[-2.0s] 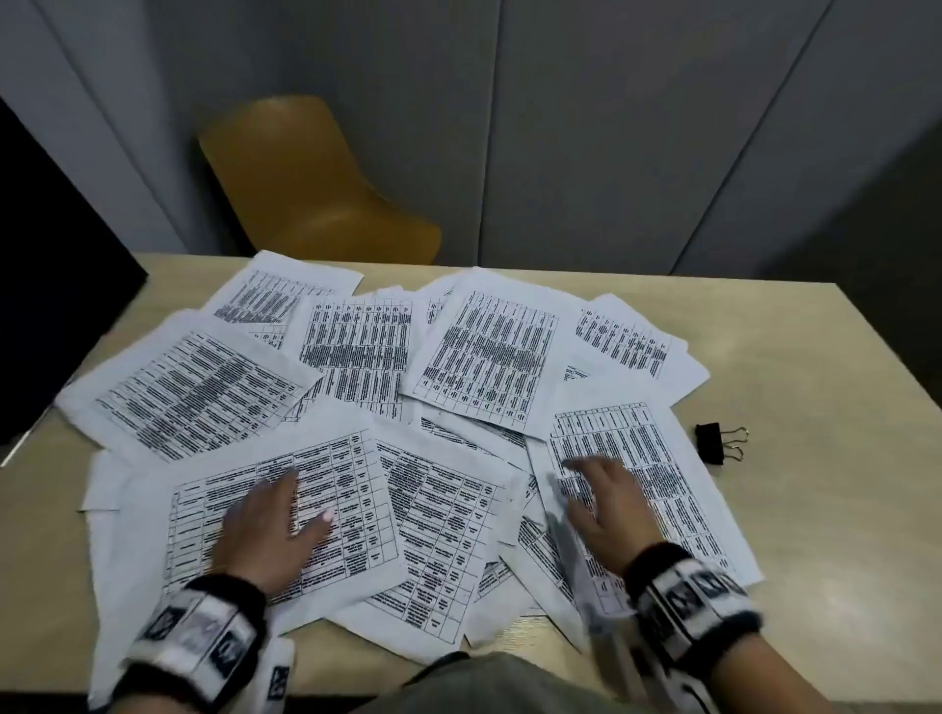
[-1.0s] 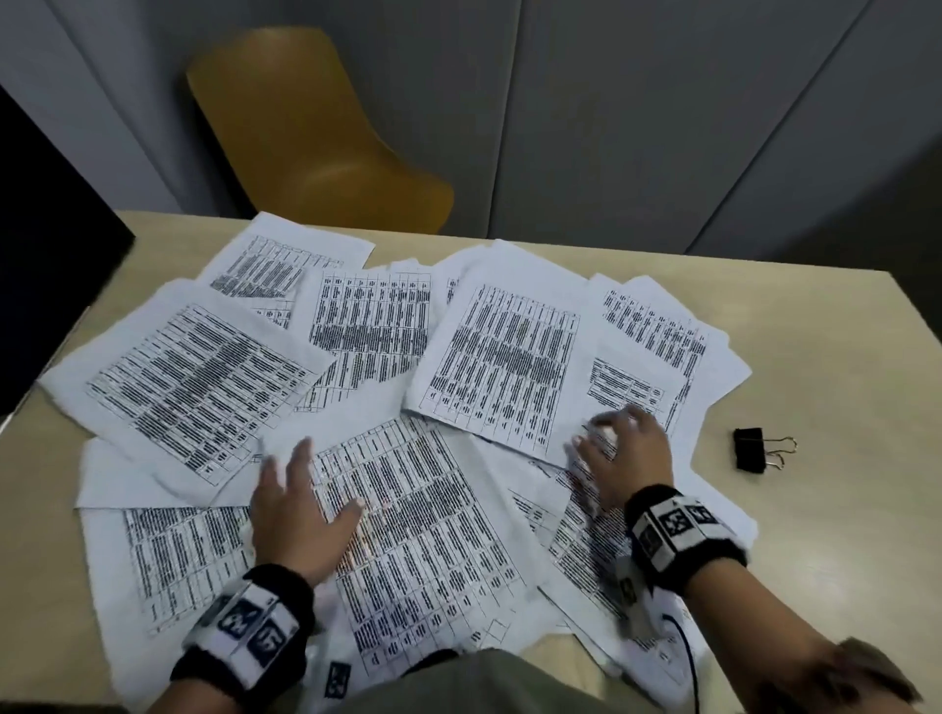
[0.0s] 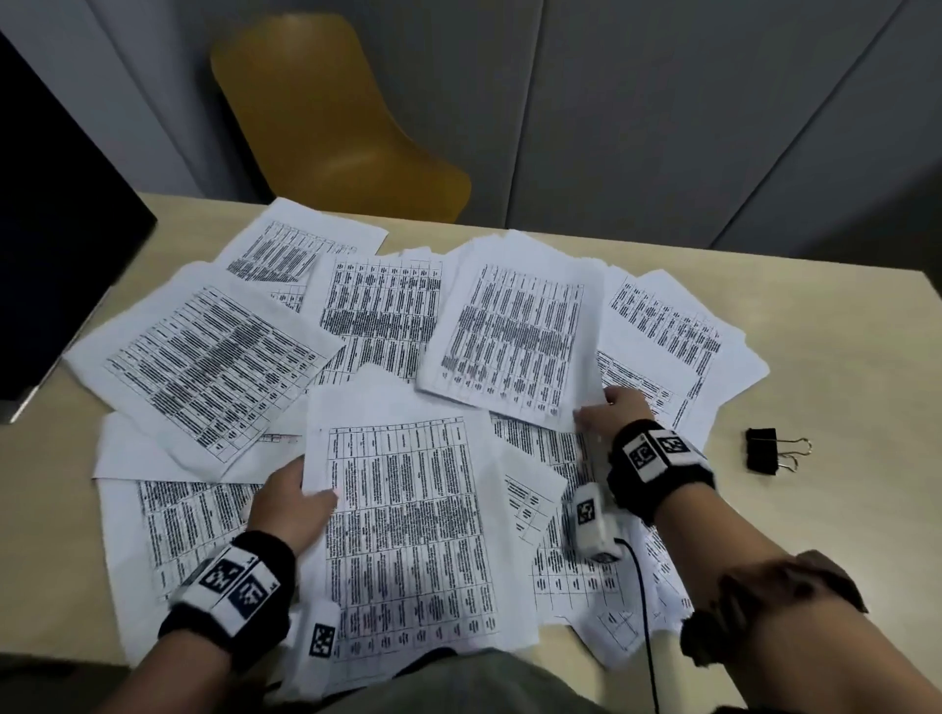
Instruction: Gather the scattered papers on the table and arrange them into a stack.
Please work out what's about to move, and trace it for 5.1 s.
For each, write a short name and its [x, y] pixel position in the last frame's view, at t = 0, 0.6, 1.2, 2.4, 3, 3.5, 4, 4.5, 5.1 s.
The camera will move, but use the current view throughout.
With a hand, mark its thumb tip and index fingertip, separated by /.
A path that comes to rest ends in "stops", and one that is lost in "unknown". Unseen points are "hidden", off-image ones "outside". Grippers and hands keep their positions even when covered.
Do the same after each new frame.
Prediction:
printed paper sheet: [405, 523] [396, 498] [343, 417] hidden hidden hidden hidden hidden hidden
printed paper sheet: [511, 336] [501, 396] [571, 347] [463, 434] [433, 434] [432, 431] [438, 436] [437, 436] [450, 445]
printed paper sheet: hidden hidden hidden [614, 396] [569, 406] [558, 434] [558, 434] [581, 450] [645, 393]
left hand: [331, 495]/[335, 471] [355, 459]/[352, 430] [351, 470]/[329, 453] [382, 464]/[370, 446] [359, 475]/[350, 463] [368, 469]/[347, 467] [365, 472]/[348, 465] [363, 467]/[346, 462] [373, 473]/[361, 463]
right hand: [581, 418]/[584, 407] [580, 453]/[580, 430] [567, 480]/[583, 470] [534, 481]/[536, 443] [611, 416]/[644, 360] [617, 431]/[642, 423] [642, 427]/[680, 411] [609, 461]/[620, 456] [714, 430]/[719, 430]

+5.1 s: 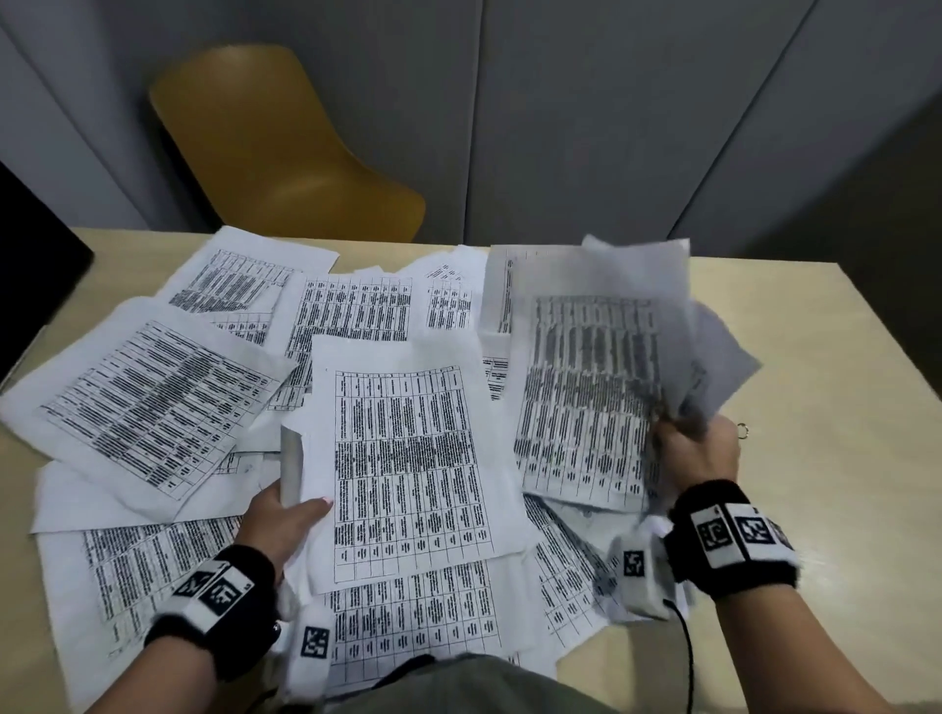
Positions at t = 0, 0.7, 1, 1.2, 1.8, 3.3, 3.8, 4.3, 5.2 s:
printed paper sheet: [153, 403] [153, 403] [153, 403] [153, 403] [153, 403] [156, 405] [167, 398] [176, 398] [170, 447]
printed paper sheet: [592, 390] [634, 257] [638, 229] [581, 292] [437, 486] [434, 434] stops
left hand: [330, 493]/[318, 484] [332, 492]/[311, 483] [332, 493]/[314, 494] [329, 485]/[319, 473] [361, 473]/[336, 451] [180, 470]/[99, 441] [204, 465]/[104, 445] [222, 463]/[124, 433] [181, 495]/[90, 520]
right hand: [656, 420]/[662, 420] [659, 337]/[686, 353] [657, 315]/[689, 338] [621, 348]/[640, 360] [509, 470]/[527, 438] [497, 439]/[509, 441] stops

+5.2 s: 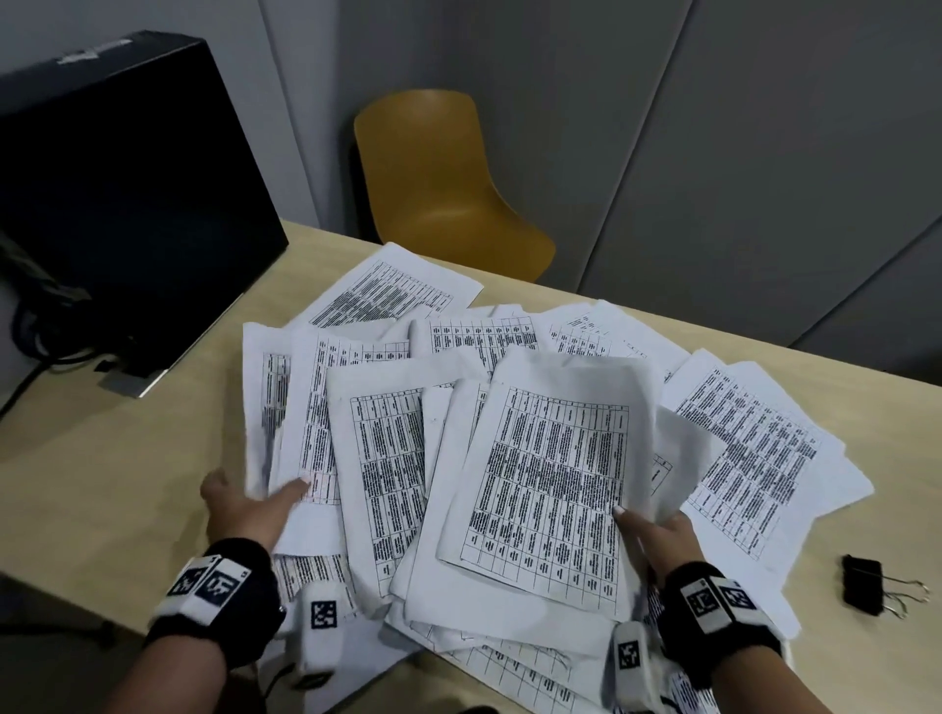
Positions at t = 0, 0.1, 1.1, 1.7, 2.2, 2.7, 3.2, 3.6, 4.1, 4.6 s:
printed paper sheet: [321, 427] [320, 430] [298, 208] [526, 400] [600, 415] [617, 419] [627, 418] [627, 423] [627, 433] [624, 432]
printed paper sheet: [548, 481] [548, 479] [551, 490] [612, 504] [529, 556] [541, 566] [544, 567] [544, 573] [540, 568] [537, 566]
printed paper sheet: [316, 581] [316, 581] [316, 581] [316, 581] [449, 445] [431, 472] [444, 472] [455, 477] [427, 473] [372, 362]
printed paper sheet: [478, 336] [478, 336] [478, 336] [478, 336] [478, 336] [478, 336] [489, 346] [498, 357] [455, 317] [416, 151]
left hand: [319, 472]/[242, 471] [327, 490]/[286, 488] [233, 325]/[242, 279] [446, 453]/[442, 421] [426, 428]/[398, 409] [385, 440]/[349, 407] [407, 408]/[378, 418] [430, 449]/[420, 436] [366, 421]/[362, 416] [276, 279]/[277, 289]
right hand: [616, 509]/[626, 519] [616, 508]/[624, 516] [618, 517]/[627, 522] [626, 524]/[625, 529] [630, 522]/[641, 526] [642, 529]/[649, 535] [649, 527]/[669, 538] [648, 532]/[657, 539] [643, 534]/[649, 529] [643, 537]/[647, 540]

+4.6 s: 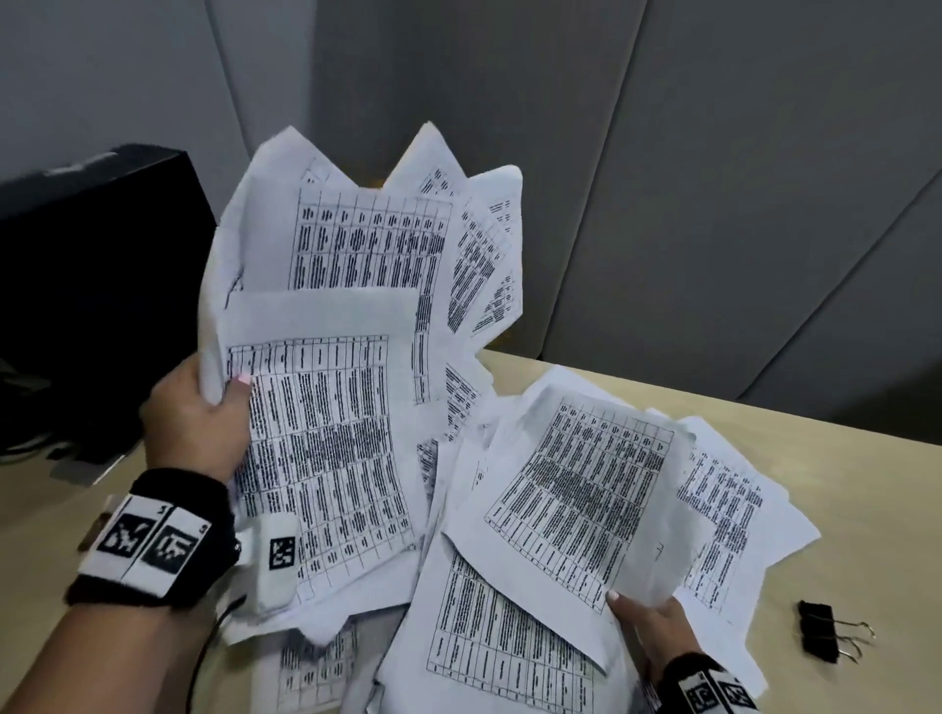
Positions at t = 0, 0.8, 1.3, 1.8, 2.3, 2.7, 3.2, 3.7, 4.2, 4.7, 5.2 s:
printed paper sheet: [578, 493] [619, 492] hidden hidden hidden hidden hidden hidden hidden hidden hidden
printed paper sheet: [324, 449] [425, 507] [466, 584] [502, 594] [486, 594] [492, 596] [484, 602] [480, 599] [463, 589] [468, 603] [472, 605]
printed paper sheet: [368, 258] [434, 324] [489, 430] [483, 434] [465, 443] [465, 444] [463, 440] [461, 433] [432, 425] stops
printed paper sheet: [721, 523] [721, 523] [721, 523] [721, 523] [721, 523] [721, 523] [721, 523] [721, 523] [699, 498] [664, 524] [681, 496]
left hand: [240, 367]/[241, 375] [344, 433]/[340, 424] [411, 523]/[395, 508] [441, 556]/[419, 522] [413, 565]/[410, 541] [417, 562]/[416, 540] [414, 558]/[417, 535] [410, 555]/[409, 538] [401, 547]/[385, 530] [402, 545]/[389, 530] [398, 550]/[398, 538]
right hand: [610, 600]/[614, 603] [601, 603]/[612, 600] [597, 617]/[613, 598] [574, 621]/[584, 604] [645, 586]/[656, 602] [732, 580]/[730, 588] [640, 595]/[639, 588] [605, 583]/[619, 551] [659, 566]/[685, 538] [636, 596]/[705, 560] [661, 603]/[689, 606]

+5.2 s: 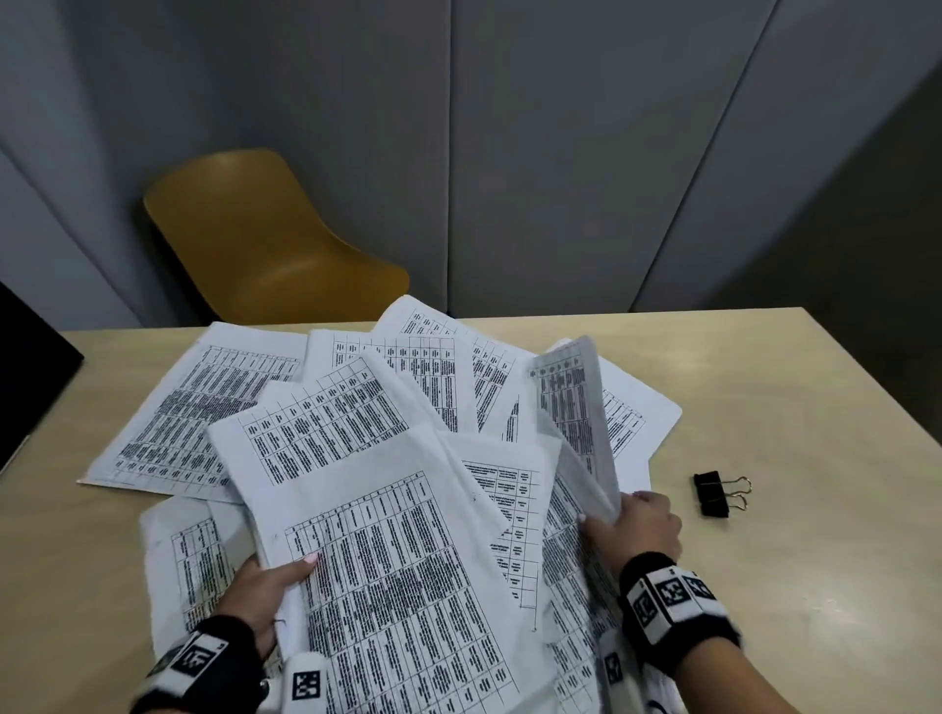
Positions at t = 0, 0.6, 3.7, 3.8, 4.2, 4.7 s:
printed paper sheet: [390, 596] [397, 596] hidden [338, 540] [336, 531] [307, 535]
printed paper sheet: [324, 421] [325, 426] hidden [331, 444] [330, 429] [302, 448]
printed paper sheet: [574, 420] [563, 416] [463, 347] [467, 375] [480, 399] [413, 414]
printed paper sheet: [571, 589] [569, 527] [489, 519] [499, 540] [507, 549] [472, 562]
right hand: [582, 519]/[607, 513] [595, 491]/[639, 466] [547, 449]/[538, 428] [548, 466]/[539, 430] [582, 496]/[559, 472] [534, 510]/[548, 458]

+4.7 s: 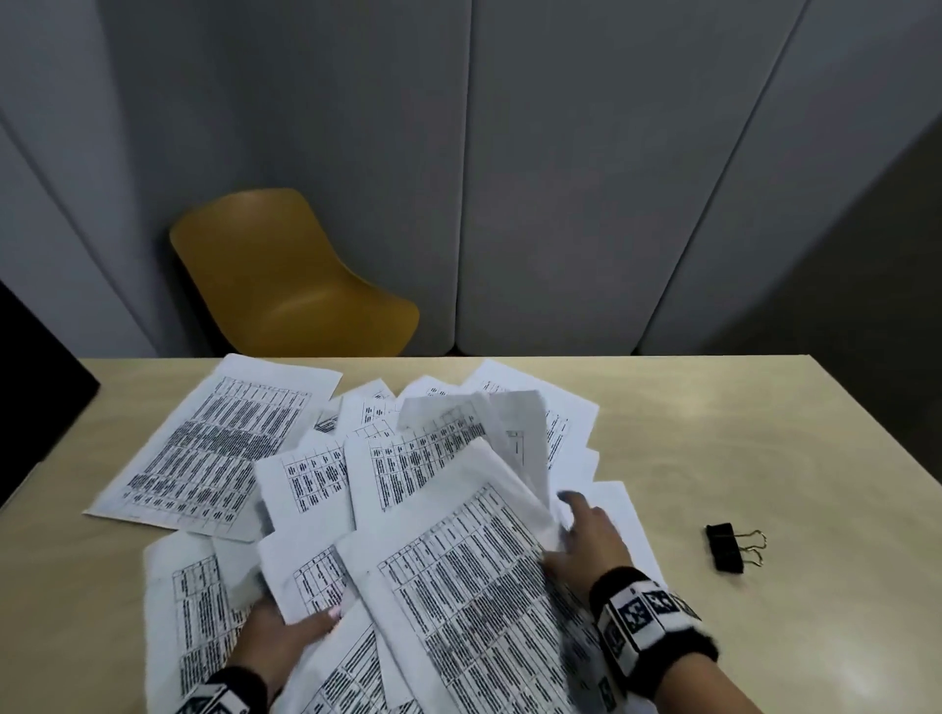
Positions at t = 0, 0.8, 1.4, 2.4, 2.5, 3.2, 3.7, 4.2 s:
printed paper sheet: [309, 574] [306, 578] [300, 573] [267, 582] [267, 580] [245, 594] stops
printed paper sheet: [424, 453] [370, 457] [370, 473] [335, 430] [334, 425] [303, 430] [310, 434] [312, 437]
printed paper sheet: [478, 611] [461, 585] [479, 605] [418, 611] [421, 609] [409, 596] stops
left hand: [336, 620]/[334, 597] [350, 628]/[338, 587] [333, 600]/[327, 582] [322, 610]/[322, 603] [325, 605]/[319, 588] [311, 606]/[305, 585] [315, 609]/[315, 605] [311, 610]/[292, 581]
right hand: [541, 556]/[556, 501] [536, 504]/[518, 502] [549, 581]/[564, 553] [598, 541]/[640, 510] [593, 541]/[635, 514] [563, 542]/[543, 480] [544, 537]/[566, 454] [557, 478]/[590, 460]

